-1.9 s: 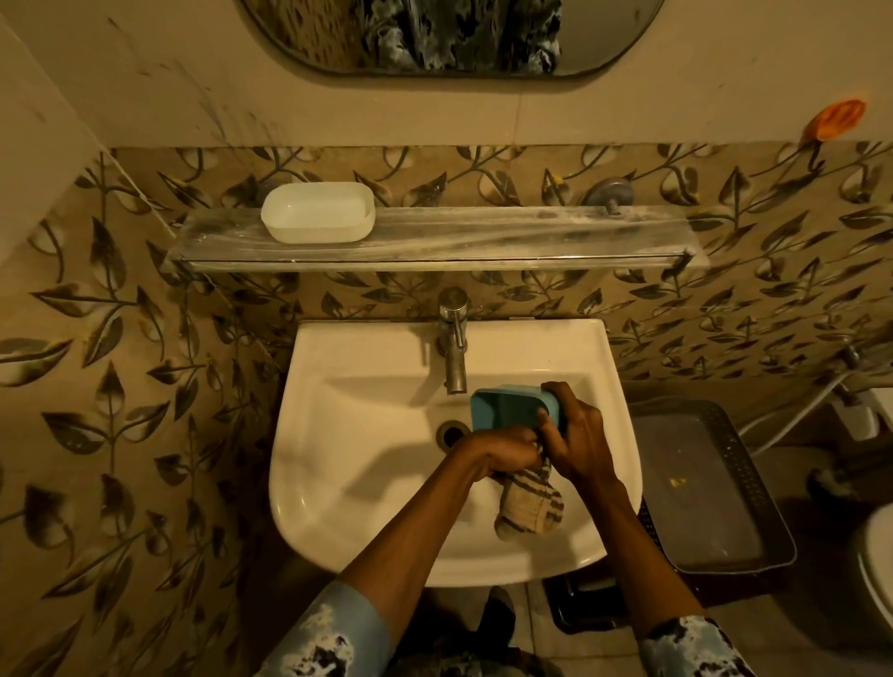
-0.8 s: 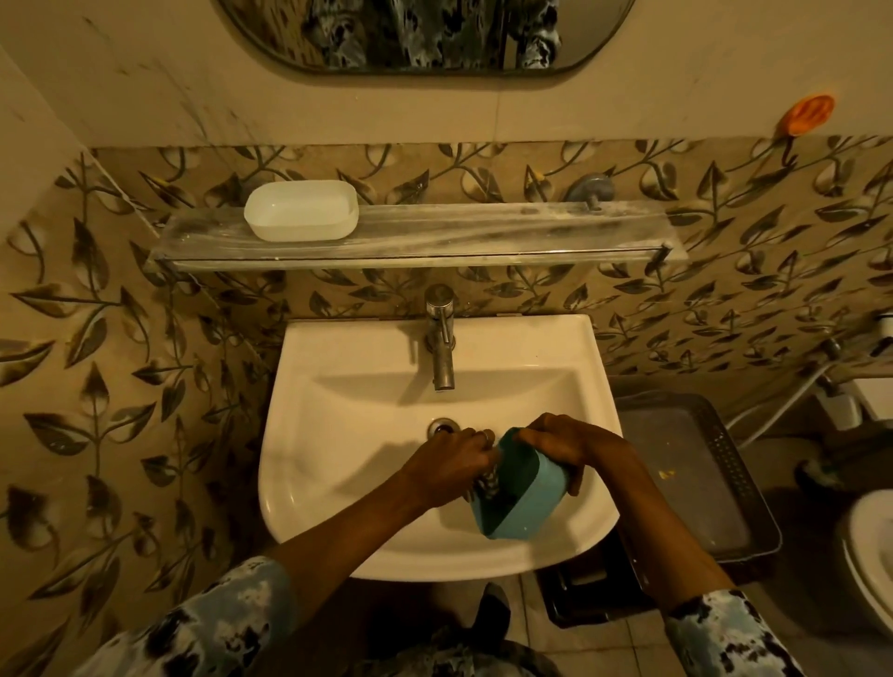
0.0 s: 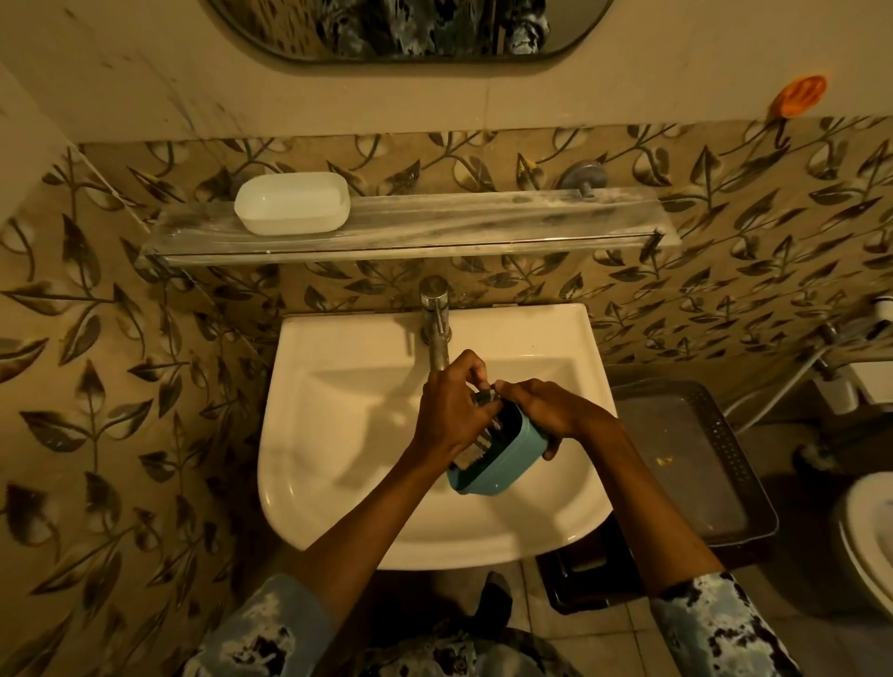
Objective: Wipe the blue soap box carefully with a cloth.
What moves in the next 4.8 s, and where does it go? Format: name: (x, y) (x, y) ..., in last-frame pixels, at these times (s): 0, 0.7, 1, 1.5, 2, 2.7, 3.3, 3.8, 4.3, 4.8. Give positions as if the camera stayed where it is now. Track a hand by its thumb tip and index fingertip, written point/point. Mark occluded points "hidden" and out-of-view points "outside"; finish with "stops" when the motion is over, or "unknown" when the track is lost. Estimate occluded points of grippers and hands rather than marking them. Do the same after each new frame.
blue soap box: (501, 451) (519, 425) (523, 406) (512, 402) (510, 416) (495, 428) (480, 429) (500, 452) (473, 409) (499, 409)
striped cloth: (479, 433) (493, 427) (499, 437) (469, 449) (448, 438) (450, 484) (433, 477) (453, 433) (447, 451) (530, 422)
left hand: (505, 391)/(485, 381) (508, 368)/(477, 370) (520, 402)/(509, 387) (511, 431)/(522, 427) (467, 450)/(474, 420) (460, 464)/(464, 434) (476, 440)/(458, 408) (480, 451)/(468, 404) (512, 432)/(530, 394) (499, 462)/(526, 416)
right hand: (494, 386)/(496, 408) (510, 372)/(500, 382) (527, 367)/(515, 375) (535, 372)/(523, 374) (542, 385)/(532, 389) (531, 417)/(511, 426) (531, 408)/(519, 420) (514, 418)/(492, 426) (524, 425)/(496, 415) (556, 396)/(506, 397)

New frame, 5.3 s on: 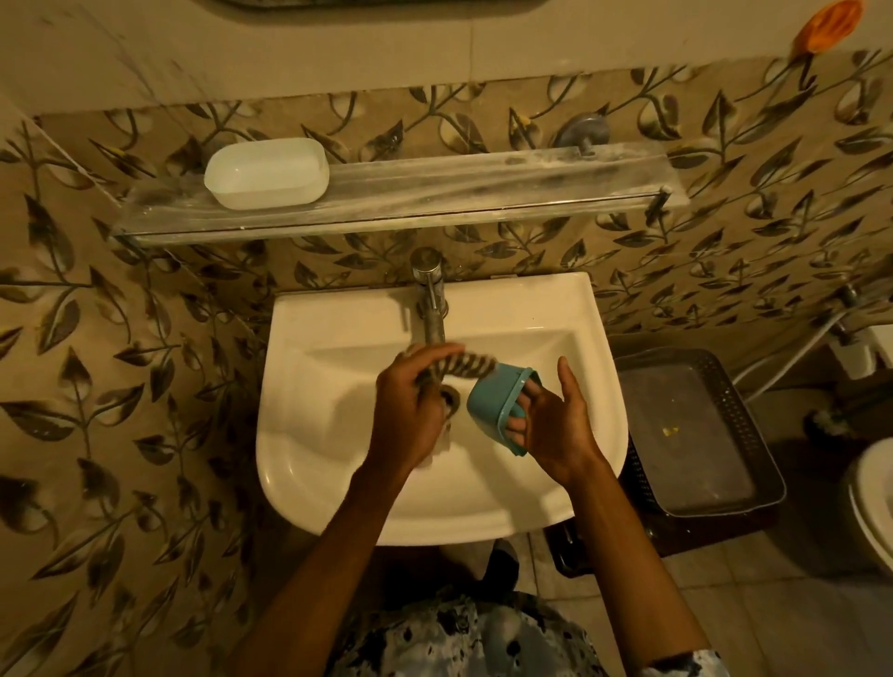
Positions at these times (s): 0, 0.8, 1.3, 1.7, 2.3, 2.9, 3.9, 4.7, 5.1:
blue soap box: (502, 406) (500, 415) (500, 410) (501, 394) (477, 407) (507, 353) (501, 356) (502, 359) (495, 376)
striped cloth: (455, 371) (486, 395) (488, 395) (483, 405) (433, 403) (494, 413) (506, 358) (468, 338) (448, 332)
left hand: (431, 382)/(459, 347) (496, 403)/(502, 383) (499, 392)/(504, 375) (489, 422)/(496, 407) (486, 356)/(495, 368) (488, 424)/(503, 421) (489, 384)/(504, 352) (476, 368)/(475, 334) (438, 354)/(436, 330)
right hand: (556, 361)/(498, 370) (509, 369)/(477, 390) (505, 385)/(477, 399) (513, 380)/(479, 380) (473, 409)/(461, 391) (534, 342)/(518, 327) (540, 362)/(517, 345) (516, 386)/(497, 367) (512, 413)/(504, 388)

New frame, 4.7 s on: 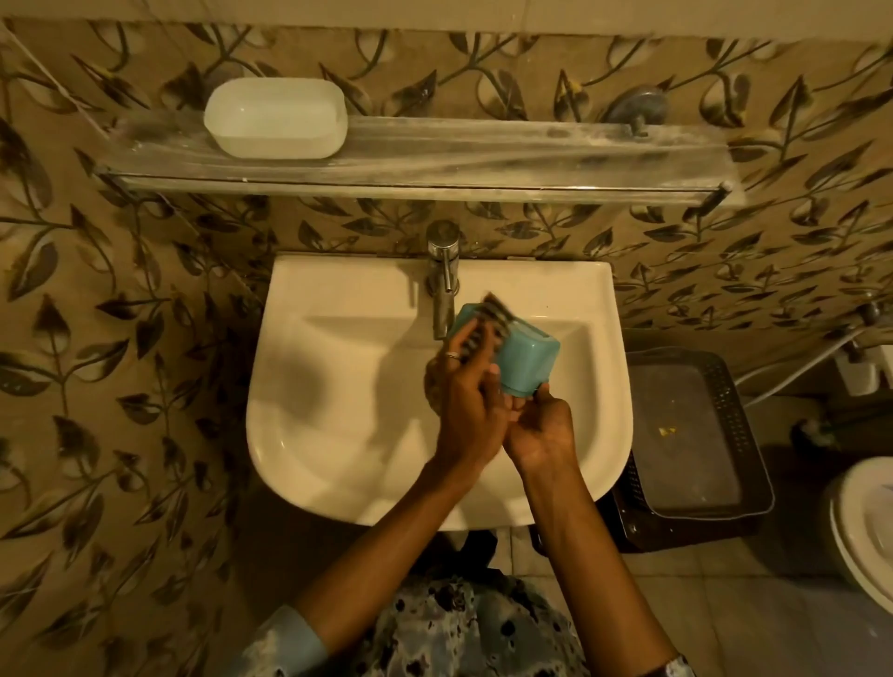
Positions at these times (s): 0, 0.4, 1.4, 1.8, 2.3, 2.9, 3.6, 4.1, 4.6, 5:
blue soap box: (513, 350) (504, 366) (509, 406) (490, 419) (491, 438) (494, 393) (501, 393) (516, 396) (504, 390) (518, 377)
striped cloth: (483, 327) (461, 316) (466, 395) (431, 437) (507, 396) (420, 379) (511, 416) (441, 407) (521, 416) (413, 429)
left hand: (488, 359)/(490, 322) (448, 339)/(448, 312) (453, 389)/(474, 365) (435, 398)/(458, 384) (495, 401)/(517, 395) (403, 383)/(417, 358) (480, 447)/(515, 413) (432, 394)/(445, 361) (493, 443)/(528, 406) (408, 413)/(423, 392)
right hand: (526, 380)/(508, 358) (518, 406)/(512, 380) (545, 427)/(523, 402) (528, 415)/(503, 408) (518, 393)/(503, 412) (542, 382)/(517, 384) (552, 390)/(520, 390) (569, 386)/(544, 381) (557, 390)/(524, 386) (574, 387)/(539, 370)

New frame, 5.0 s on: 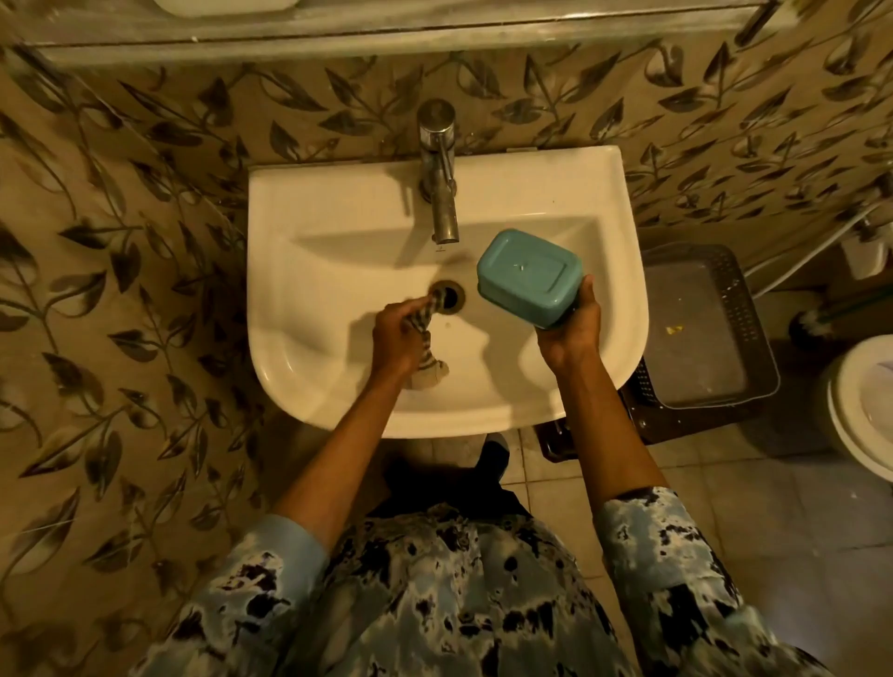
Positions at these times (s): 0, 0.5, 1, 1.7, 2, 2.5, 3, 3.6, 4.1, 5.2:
blue soap box: (529, 278) (511, 288) (498, 288) (496, 282) (516, 284) (516, 292) (503, 310) (509, 298) (500, 296) (518, 262)
striped cloth: (424, 342) (442, 325) (447, 317) (442, 273) (519, 263) (409, 274) (450, 323) (438, 343) (482, 265) (458, 364)
left hand: (417, 326)/(430, 304) (429, 301)/(444, 293) (445, 274)/(451, 267) (436, 283)/(443, 262) (488, 293)/(510, 252) (386, 297)/(408, 262) (435, 297)/(452, 264) (426, 308)/(440, 270) (456, 291)/(488, 246) (451, 373)/(497, 363)
right hand: (589, 281)/(551, 268) (538, 269)/(528, 273) (497, 300)/(518, 284) (493, 301)/(525, 267) (482, 302)/(507, 265) (538, 315)/(550, 291) (524, 308)/(524, 307) (538, 305)/(522, 304) (520, 289)/(496, 291) (543, 261)/(532, 258)

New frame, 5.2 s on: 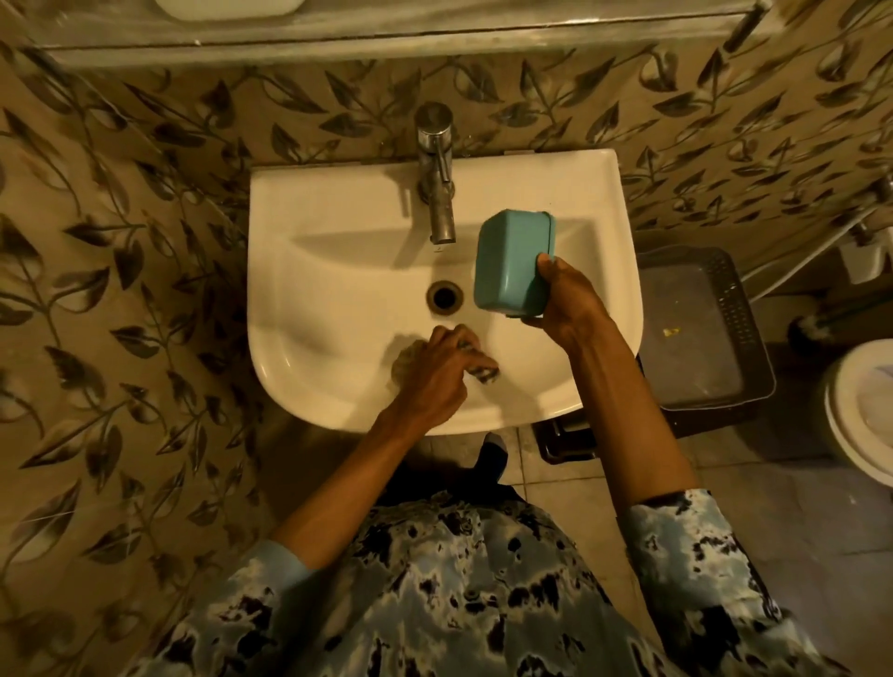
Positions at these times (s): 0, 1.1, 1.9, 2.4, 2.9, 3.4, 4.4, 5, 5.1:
blue soap box: (513, 262) (536, 269) (500, 317) (500, 323) (512, 305) (532, 286) (510, 269) (522, 272) (530, 267)
striped cloth: (453, 363) (462, 363) (489, 316) (399, 344) (486, 379) (454, 365) (454, 339) (421, 331) (416, 323)
left hand: (447, 372)/(492, 362) (456, 333)/(488, 310) (487, 322)/(494, 289) (462, 327)/(465, 318) (511, 321)/(521, 313) (440, 342)/(464, 342) (420, 368)/(452, 331) (412, 320)/(424, 307) (414, 314)/(421, 302)
right hand: (538, 261)/(528, 258) (563, 275)/(521, 274) (518, 289)/(484, 306) (516, 289)/(492, 307) (529, 285)/(510, 274) (557, 276)/(530, 274) (529, 262)/(529, 275) (524, 274)/(544, 266) (532, 272)/(552, 266)

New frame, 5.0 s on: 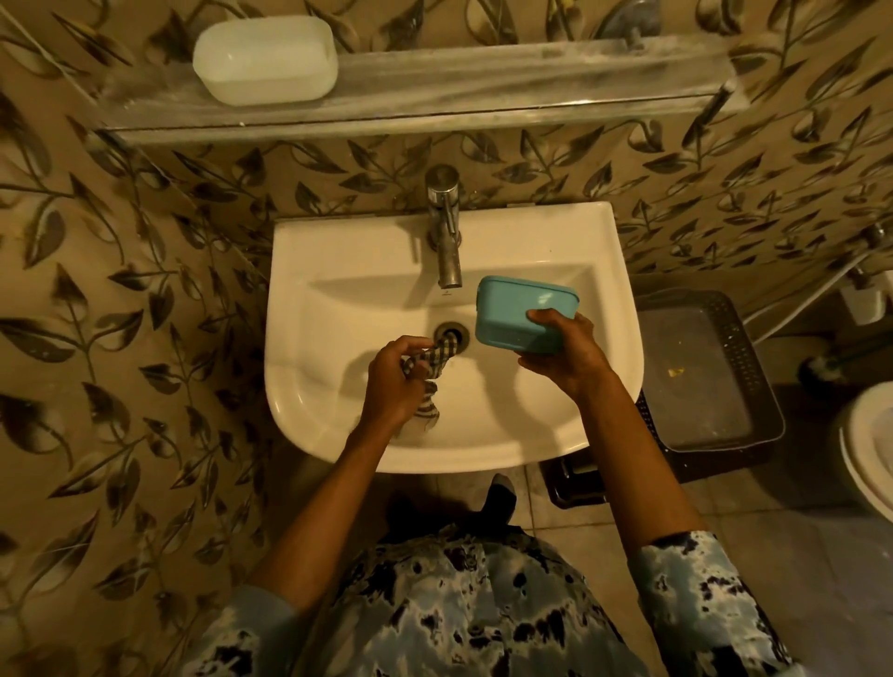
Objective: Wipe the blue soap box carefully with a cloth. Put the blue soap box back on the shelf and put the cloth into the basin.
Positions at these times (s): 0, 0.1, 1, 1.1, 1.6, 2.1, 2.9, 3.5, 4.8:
blue soap box: (525, 314) (532, 310) (513, 320) (509, 318) (496, 273) (508, 102) (487, 25) stops
striped cloth: (428, 370) (423, 362) (369, 219) (369, 218) (324, 231) (324, 231) (324, 231) (324, 231) (338, 223)
left hand: (420, 359)/(432, 346) (422, 353)/(429, 342) (369, 218)/(369, 222) (363, 221)/(362, 220) (424, 256)/(440, 261) (462, 103)/(441, 83) (457, 54)/(416, 19) (377, 211)/(386, 226) (332, 250)/(311, 223)
right hand: (526, 317)/(546, 309) (533, 314)/(553, 308) (525, 332)/(541, 314) (520, 333)/(539, 309) (500, 303)/(539, 245) (523, 154)/(590, 22) (493, 80)/outside (524, 132)/(575, 61) (423, 331)/(423, 331)

